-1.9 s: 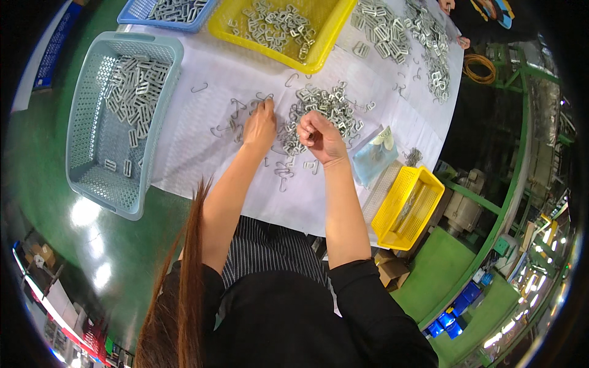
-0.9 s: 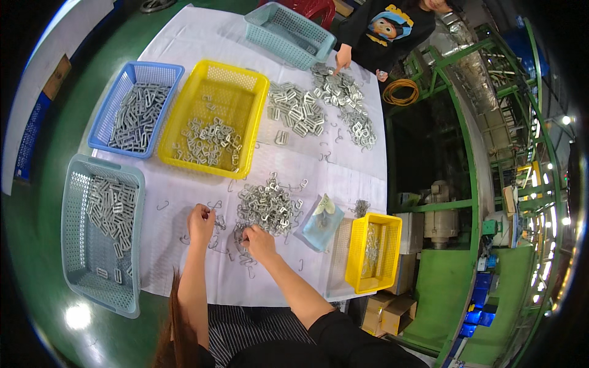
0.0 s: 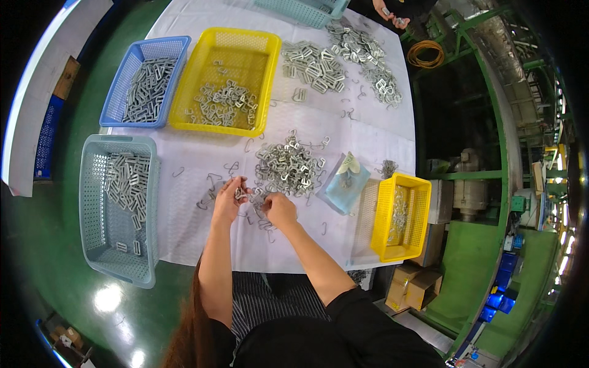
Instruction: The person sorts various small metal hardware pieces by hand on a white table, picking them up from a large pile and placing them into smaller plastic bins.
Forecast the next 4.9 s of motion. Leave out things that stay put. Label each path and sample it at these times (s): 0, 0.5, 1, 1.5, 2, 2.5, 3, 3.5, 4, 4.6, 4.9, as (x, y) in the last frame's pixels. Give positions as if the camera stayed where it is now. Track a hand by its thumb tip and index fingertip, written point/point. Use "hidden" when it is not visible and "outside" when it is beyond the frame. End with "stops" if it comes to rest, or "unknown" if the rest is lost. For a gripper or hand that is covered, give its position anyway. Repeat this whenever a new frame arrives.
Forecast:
handful of silver metal buckles: (240, 193) (230, 181) (236, 188) (243, 195) (206, 204) (194, 206) (193, 207) (209, 197) (199, 194) hidden hidden
handful of silver metal buckles: hidden (297, 193) (262, 192) (293, 204) (280, 203) (237, 185) (238, 175) (242, 193) (252, 193) hidden hidden
left hand: (238, 178)/(243, 179) (239, 180)/(232, 176) (224, 188)/(224, 192) (251, 198)/(244, 195) (199, 188)/(204, 192) (201, 196)/(200, 194) (202, 204)/(197, 204) (216, 194)/(208, 194) (192, 174)/(204, 175) (174, 148)/(177, 145) (181, 234)/(184, 229)
right hand: (263, 207)/(268, 205) (284, 196)/(289, 192) (259, 197)/(265, 192) (282, 195)/(284, 197) (270, 192)/(269, 195) (232, 190)/(236, 186) (237, 180)/(242, 173) (232, 201)/(232, 195) (250, 199)/(255, 194) (221, 141)/(222, 136) (213, 204)/(212, 201)

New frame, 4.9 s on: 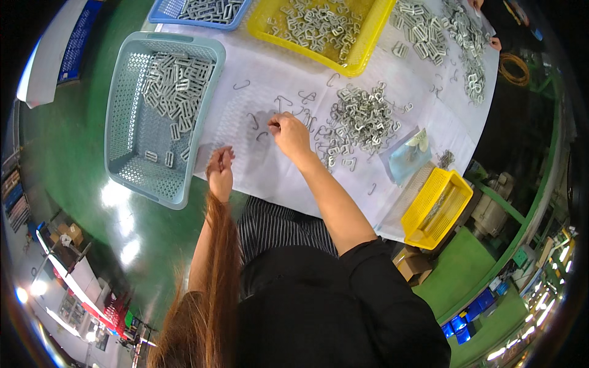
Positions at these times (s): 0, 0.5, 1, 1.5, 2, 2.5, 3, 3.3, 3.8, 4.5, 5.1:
left hand: (226, 153)/(230, 148) (233, 135)/(237, 132) (234, 120)/(238, 117) (235, 130)/(239, 126) (227, 126)/(236, 130) (227, 132)/(231, 136) (225, 135)/(232, 137) (226, 130)/(235, 135) (227, 137)/(232, 141) (227, 132)/(232, 137) (232, 134)/(231, 135)
right hand: (272, 129)/(271, 126) (359, 55)/(361, 53) (331, 47)/(325, 45) (335, 77)/(336, 70) (367, 55)/(361, 49) (347, 19)/(341, 15) (324, 38)/(312, 24) (339, 42)/(343, 25) (322, 41)/(313, 20) (312, 38)/(292, 28) (342, 53)/(334, 47)

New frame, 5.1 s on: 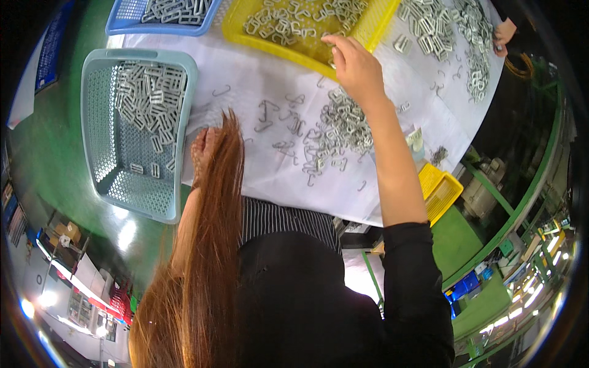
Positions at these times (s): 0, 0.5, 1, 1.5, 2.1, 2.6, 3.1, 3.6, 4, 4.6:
handful of silver metal buckles: hidden hidden (342, 171) (341, 161) (348, 170) (333, 153) (340, 137) (329, 123) (350, 139) (331, 116)
handful of silver metal buckles: hidden hidden hidden hidden (287, 152) (298, 148) (314, 110) (299, 127) (294, 120) (266, 122)
left hand: (218, 134)/(217, 133) (263, 167)/(266, 166) (314, 137)/(316, 129) (277, 124)/(281, 117) (295, 152)/(293, 147) (303, 145)/(303, 136) (324, 115)/(314, 106) (299, 126)/(296, 124) (294, 119)/(295, 119) (267, 121)/(267, 120)
right hand: (339, 52)/(330, 44) (304, 157)/(315, 151) (341, 176)/(343, 168) (341, 159)/(344, 158) (341, 175)/(346, 168) (330, 156)/(338, 151) (330, 139)/(334, 135) (325, 129)/(330, 125) (341, 143)/(345, 138) (328, 117)/(321, 113)

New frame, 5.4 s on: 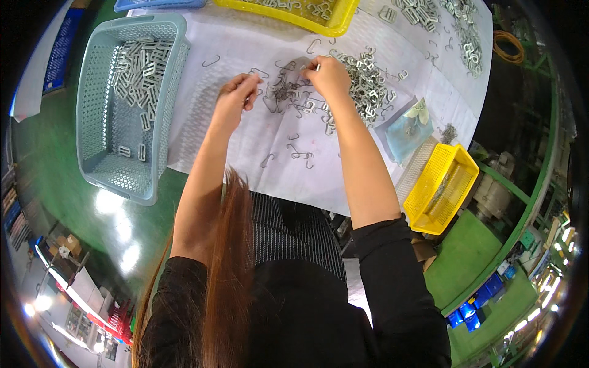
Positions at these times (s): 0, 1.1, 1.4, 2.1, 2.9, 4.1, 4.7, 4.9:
handful of silver metal buckles: (314, 68) (327, 106) (319, 111) (319, 112) (335, 116) (348, 152) (345, 147) (367, 156)
handful of silver metal buckles: (250, 92) (286, 91) (287, 93) (269, 102) (270, 83) (291, 139) (296, 128) (301, 126)
left hand: (259, 82)/(260, 85) (297, 94)/(291, 88) (297, 96)/(292, 91) (273, 99)/(268, 101) (292, 74)/(290, 68) (302, 121)/(308, 123) (304, 122)/(306, 121) (306, 130)/(306, 120)
right hand: (305, 72)/(312, 71) (315, 109)/(321, 104) (308, 115)/(318, 113) (306, 115)/(315, 112) (330, 121)/(334, 113) (335, 142)/(337, 145) (334, 139)/(336, 142) (366, 149)/(362, 151)

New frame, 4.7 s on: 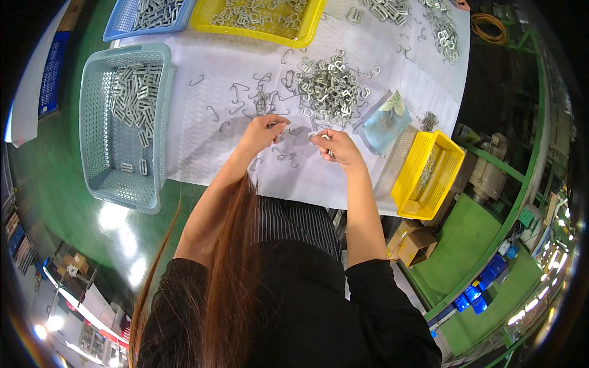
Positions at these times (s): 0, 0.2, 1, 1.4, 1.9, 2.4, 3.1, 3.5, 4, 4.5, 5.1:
tangled clump of metal buckles and hooks: (329, 89) (329, 89) (329, 89) (329, 89) (329, 89) (329, 89) (329, 83) (317, 84) (320, 87) (347, 109) (347, 109)
handful of silver metal buckles: (326, 144) (344, 151) (327, 137) (296, 127) (276, 122) (282, 16) hidden hidden hidden hidden hidden
handful of silver metal buckles: (280, 132) (285, 129) (264, 124) (243, 125) (229, 121) (253, 13) hidden hidden hidden hidden hidden
handful of silver metal buckles: hidden hidden hidden hidden hidden hidden hidden hidden hidden (326, 76) (368, 71)
left hand: (286, 126)/(288, 124) (289, 133)/(288, 123) (280, 131)/(276, 129) (257, 127)/(253, 126) (237, 116)/(241, 113) (249, 20)/(244, 12) (265, 137)/(261, 124) (267, 136)/(264, 128) (233, 91)/(238, 93) (331, 79)/(327, 76) (369, 76)/(364, 67)
right hand: (315, 138)/(318, 141) (342, 145)/(340, 147) (321, 132)/(320, 132) (285, 124)/(290, 122) (277, 126)/(279, 120) (274, 18)/(286, 11) (338, 100)/(355, 84) (317, 98)/(328, 80) (327, 106)/(330, 99) (351, 124)/(361, 113) (363, 138)/(369, 128)

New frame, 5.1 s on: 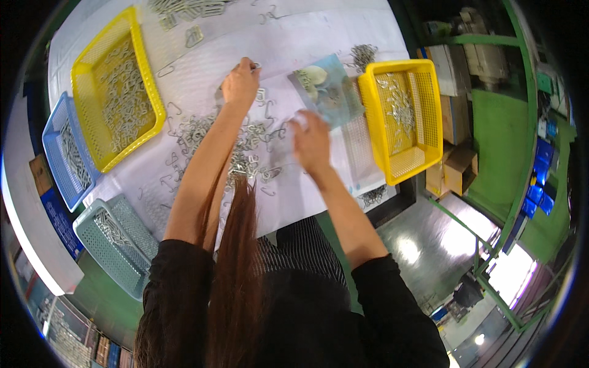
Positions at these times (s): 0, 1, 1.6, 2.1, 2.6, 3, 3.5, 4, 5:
tangled clump of metal buckles and hooks: (235, 147) (235, 147) (214, 146) (249, 111) (255, 98) stops
handful of silver metal buckles: (254, 66) (253, 123) (179, 164) (191, 189) (226, 164) (230, 161) (223, 159) (240, 144) (247, 145)
handful of silver metal buckles: hidden hidden hidden hidden (260, 157) (253, 151) (279, 158) (282, 130) (277, 120)
left hand: (258, 70)/(247, 67) (259, 123)/(249, 120) (172, 152)/(182, 155) (181, 171)/(188, 167) (232, 168)/(228, 166) (231, 163)/(230, 162) (232, 154)/(224, 154) (246, 145)/(239, 143) (257, 145)/(248, 140)
right hand: (296, 134)/(294, 121) (268, 104)/(274, 98) (236, 171)/(239, 143) (263, 113)/(275, 101) (255, 163)/(260, 156) (249, 160)/(254, 150) (270, 150)/(274, 146) (271, 135)/(276, 129) (274, 126)/(279, 116)

